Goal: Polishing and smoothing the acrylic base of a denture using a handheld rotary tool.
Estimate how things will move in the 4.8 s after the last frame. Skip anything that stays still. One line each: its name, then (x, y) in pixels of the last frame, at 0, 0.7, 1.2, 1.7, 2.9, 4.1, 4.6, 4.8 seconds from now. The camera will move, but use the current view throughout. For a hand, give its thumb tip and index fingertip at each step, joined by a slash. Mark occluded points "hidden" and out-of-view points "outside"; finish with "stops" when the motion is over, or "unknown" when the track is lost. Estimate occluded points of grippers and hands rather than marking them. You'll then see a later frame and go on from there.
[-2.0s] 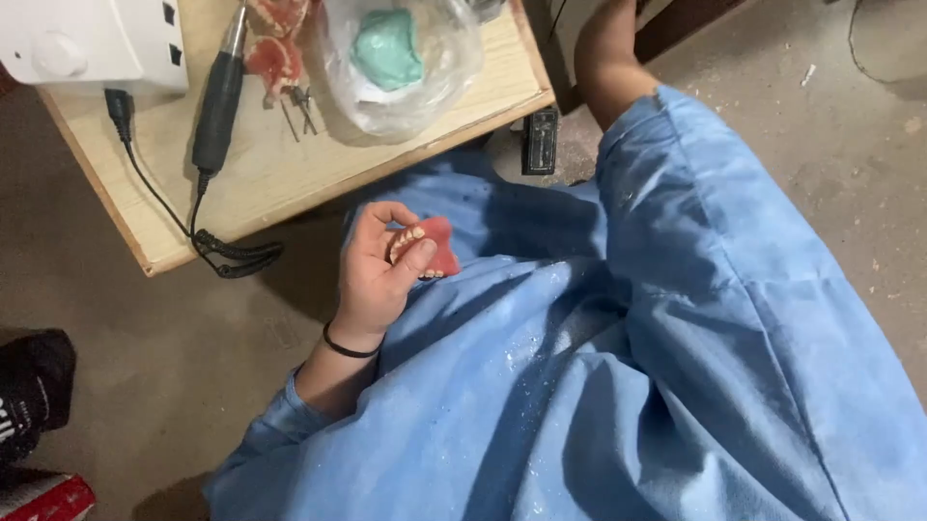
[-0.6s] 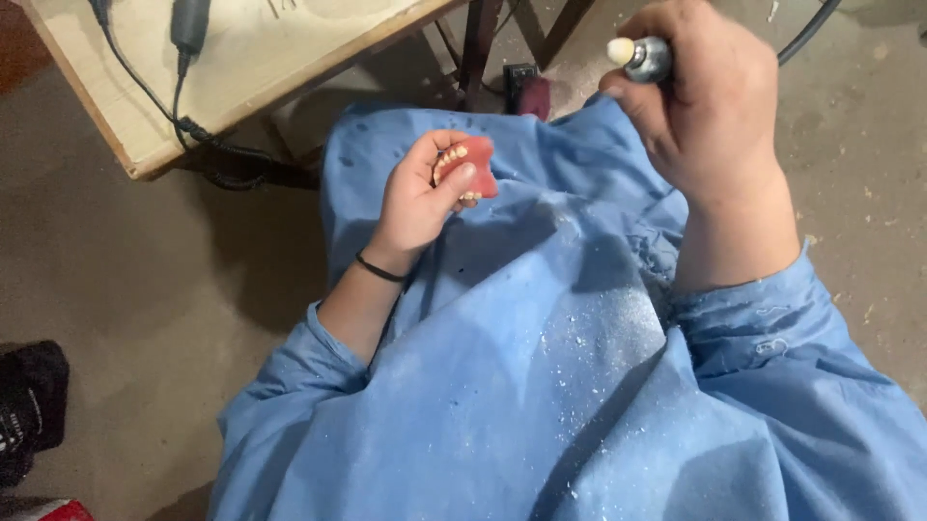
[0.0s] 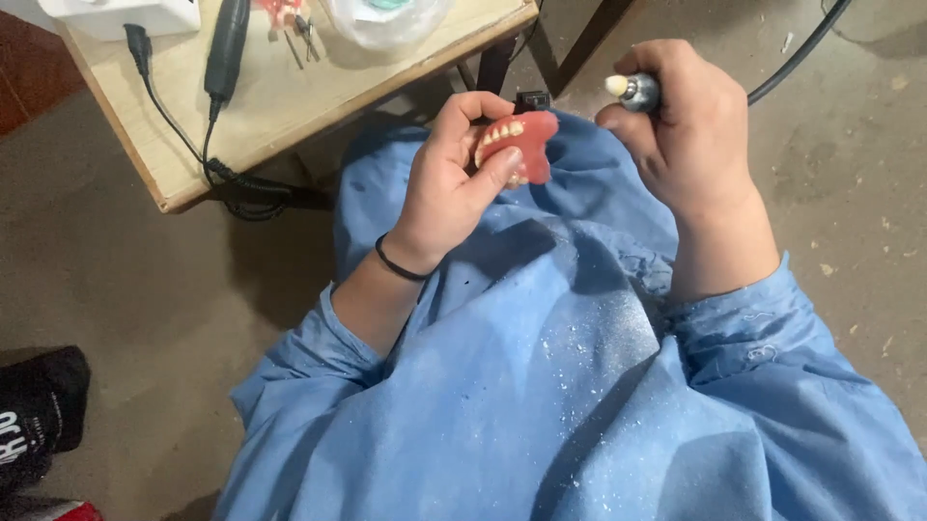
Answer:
pink acrylic denture: (519, 146) (523, 123) (522, 136) (518, 125) (531, 135) (531, 123) (530, 124) (531, 131)
rotary handpiece with white polishing tip: (639, 93) (636, 120) (634, 140) (615, 85) (576, 135) (587, 123) (597, 124) (586, 123)
left hand: (517, 154)/(505, 110) (510, 113)/(521, 112) (514, 131)/(525, 110) (504, 126)/(514, 112) (535, 137)/(537, 126) (523, 118)/(522, 109) stops
right hand: (605, 106)/(626, 75) (570, 158)/(567, 98) (560, 160)/(568, 136) (606, 105)/(605, 83) (567, 174)/(560, 153) (561, 147)/(558, 134) (573, 151)/(572, 130) (573, 168)/(569, 132)

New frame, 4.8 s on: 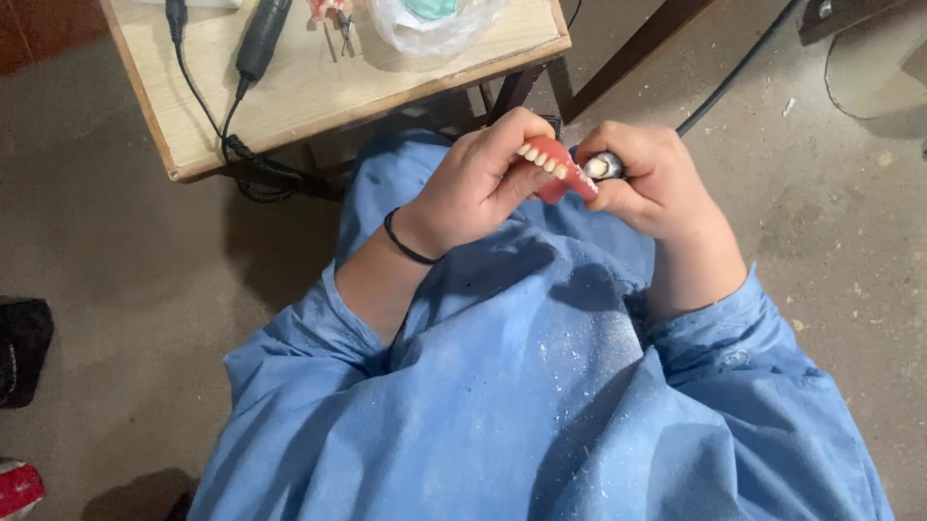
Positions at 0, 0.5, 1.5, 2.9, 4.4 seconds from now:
pink acrylic denture: (555, 168) (552, 167) (568, 181) (576, 190) (564, 180)
rotary handpiece with white polishing tip: (604, 166) (607, 169) (622, 163) (616, 165) (624, 156)
left hand: (548, 158)/(547, 152) (558, 170)/(566, 153) (560, 172)/(573, 138) (571, 181)/(587, 144) (561, 162)/(565, 134)
right hand: (587, 207)/(585, 171) (581, 210)/(579, 177) (607, 194)/(594, 160) (606, 216)/(600, 177) (602, 197)/(600, 152)

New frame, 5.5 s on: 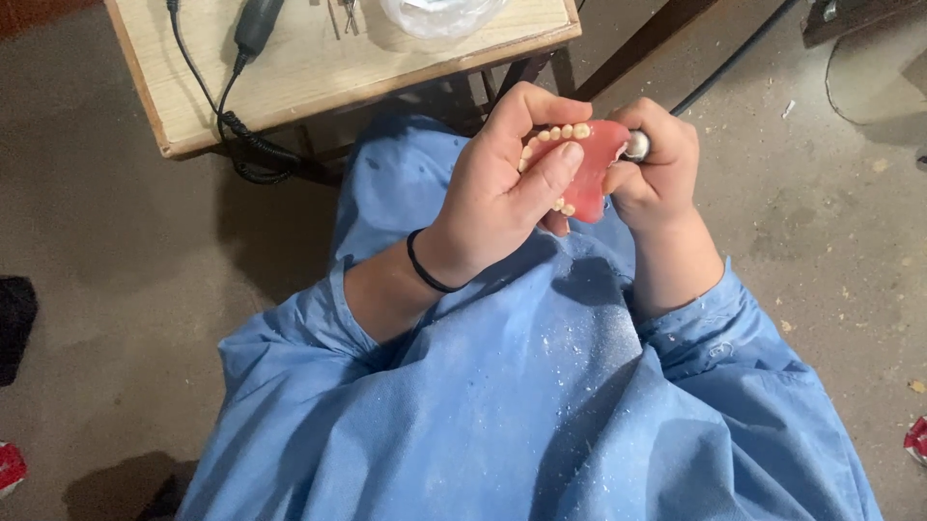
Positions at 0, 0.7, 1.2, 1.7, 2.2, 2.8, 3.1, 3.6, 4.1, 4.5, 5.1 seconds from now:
pink acrylic denture: (578, 168) (588, 175) (582, 168) (587, 155) (586, 150) (580, 143) (579, 146) (569, 143) (565, 145) (566, 143) (582, 147)
rotary handpiece with white polishing tip: (636, 145) (632, 140) (639, 149) (628, 157) (626, 153) (614, 156) (611, 162) (621, 143) (614, 148) (601, 159) (620, 158)
left hand: (575, 151)/(581, 118) (585, 159)/(592, 130) (580, 149)/(587, 118) (580, 138)/(587, 101) (580, 133)/(584, 96) (571, 125)/(578, 94) (573, 127)/(577, 94) (562, 130)/(567, 96) (559, 130)/(563, 98) (561, 128)/(564, 101) (578, 139)/(571, 109)
right hand: (615, 185)/(616, 148) (605, 186)/(614, 164) (613, 183)/(614, 159) (575, 178)/(572, 159) (609, 189)/(583, 180) (579, 172)/(573, 189) (585, 184)/(569, 190) (576, 179)/(588, 148) (579, 180)/(586, 148) (571, 180)/(573, 168) (593, 201)/(586, 181)

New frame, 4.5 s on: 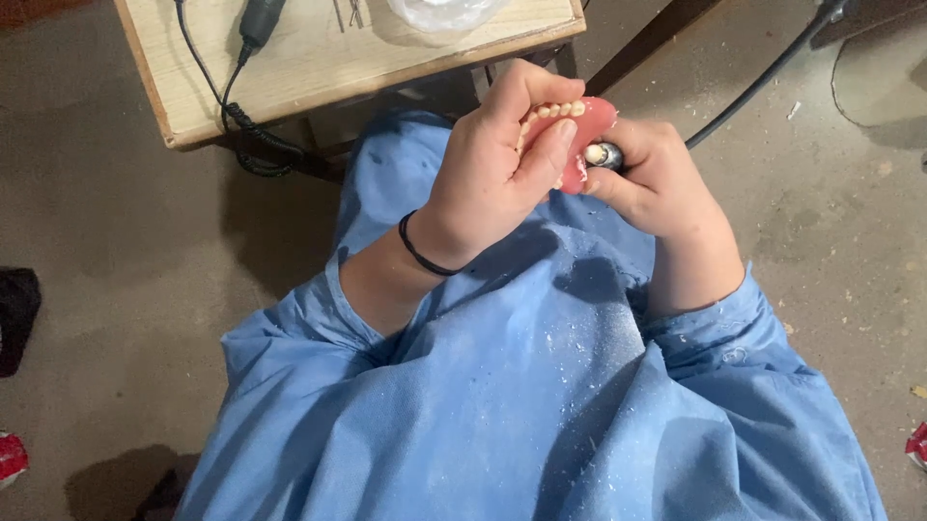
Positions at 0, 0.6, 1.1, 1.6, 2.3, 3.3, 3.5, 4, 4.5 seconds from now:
pink acrylic denture: (569, 137) (585, 141) (578, 136) (583, 139) (583, 138) (561, 128) (561, 128) (555, 121) (559, 136)
rotary handpiece with white polishing tip: (604, 155) (623, 154) (618, 164) (619, 157) (621, 166) (599, 150) (599, 153) (632, 142) (616, 151)
left hand: (564, 123)/(567, 95) (581, 132)/(575, 102) (573, 125)/(568, 96) (577, 124)/(573, 93) (578, 126)/(576, 96) (557, 117)/(561, 89) (555, 116)/(559, 86) (566, 130)/(548, 83) (573, 131)/(581, 79)
right hand: (574, 176)/(577, 164) (595, 197)/(589, 177) (594, 196)/(573, 181) (593, 190)/(580, 177) (599, 195)/(576, 178) (561, 178)/(579, 151) (561, 179)/(588, 156) (584, 171)/(614, 151) (588, 166)/(598, 160)

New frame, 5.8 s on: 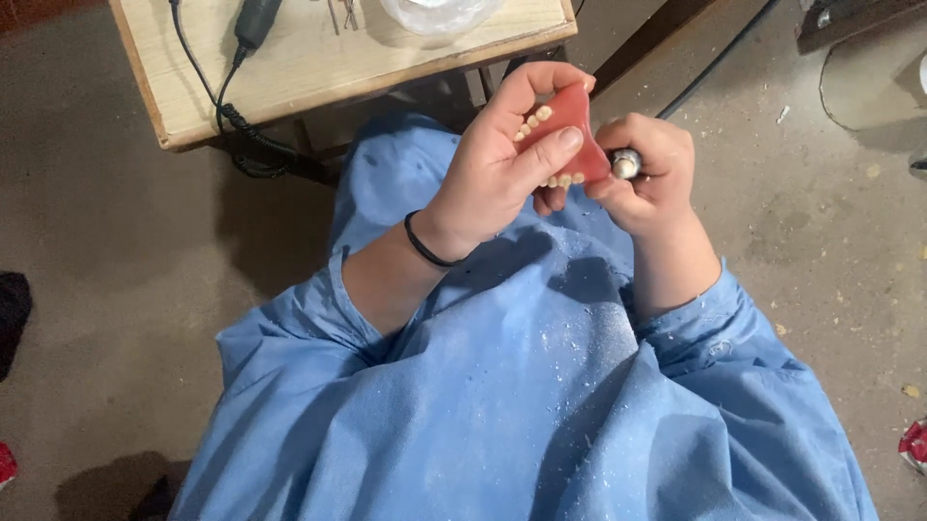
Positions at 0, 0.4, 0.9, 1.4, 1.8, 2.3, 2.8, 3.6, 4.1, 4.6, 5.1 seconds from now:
pink acrylic denture: (561, 139) (585, 153) (584, 151) (588, 148) (590, 146) (591, 146) (591, 155) (589, 166) (588, 171) (587, 168) (582, 158)
rotary handpiece with white polishing tip: (626, 164) (668, 163) (634, 149) (635, 156) (638, 147) (632, 152) (642, 155) (641, 166) (633, 166) (621, 166) (621, 169)
left hand: (577, 134)/(584, 89) (601, 207)/(623, 120) (592, 198)/(615, 118) (600, 191)/(616, 117) (599, 187)/(620, 116) (602, 187)/(615, 108) (592, 189)/(609, 126) (590, 201)/(617, 143) (596, 239)/(617, 129) (588, 233)/(612, 118) (585, 225)/(603, 106)
right hand: (592, 192)/(598, 165) (610, 162)/(623, 165) (590, 181)/(601, 152) (605, 181)/(594, 149) (603, 179)/(596, 148) (602, 149)/(615, 159) (609, 186)/(621, 158) (596, 178)/(613, 166) (616, 207)/(597, 147) (602, 204)/(579, 136) (600, 198)/(606, 161)

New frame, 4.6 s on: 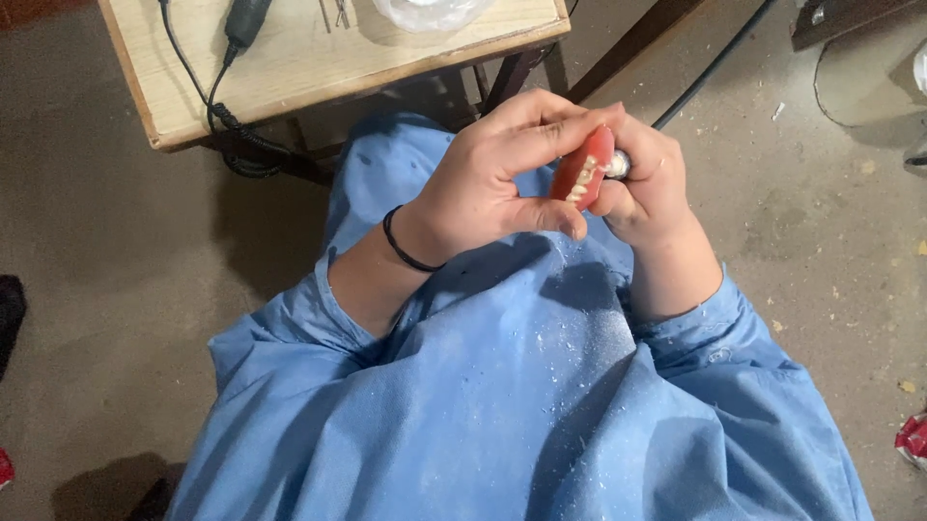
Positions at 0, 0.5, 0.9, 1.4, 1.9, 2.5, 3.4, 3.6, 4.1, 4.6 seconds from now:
pink acrylic denture: (582, 166) (577, 156) (568, 157) (559, 153) (555, 148) (562, 126) (539, 189) (540, 191) (542, 190) (544, 198)
rotary handpiece with white polishing tip: (617, 164) (617, 167) (622, 149) (606, 171) (608, 161) (662, 177) (607, 176) (612, 182) (609, 177) (598, 196)
left hand: (583, 231)/(607, 116) (580, 223)/(598, 104) (581, 217)/(598, 104) (572, 211)/(585, 105) (581, 203)/(574, 93) (587, 195)/(572, 67) (565, 201)/(558, 185) (561, 189)/(558, 185) (552, 184)/(550, 176) (556, 197)/(559, 191)
right hand: (598, 202)/(574, 133) (596, 196)/(602, 158) (582, 185)/(621, 160) (570, 185)/(610, 173) (571, 184)/(609, 161) (582, 170)/(611, 156) (559, 221)/(607, 175) (566, 224)/(608, 177) (570, 223)/(612, 172) (558, 236)/(596, 188)

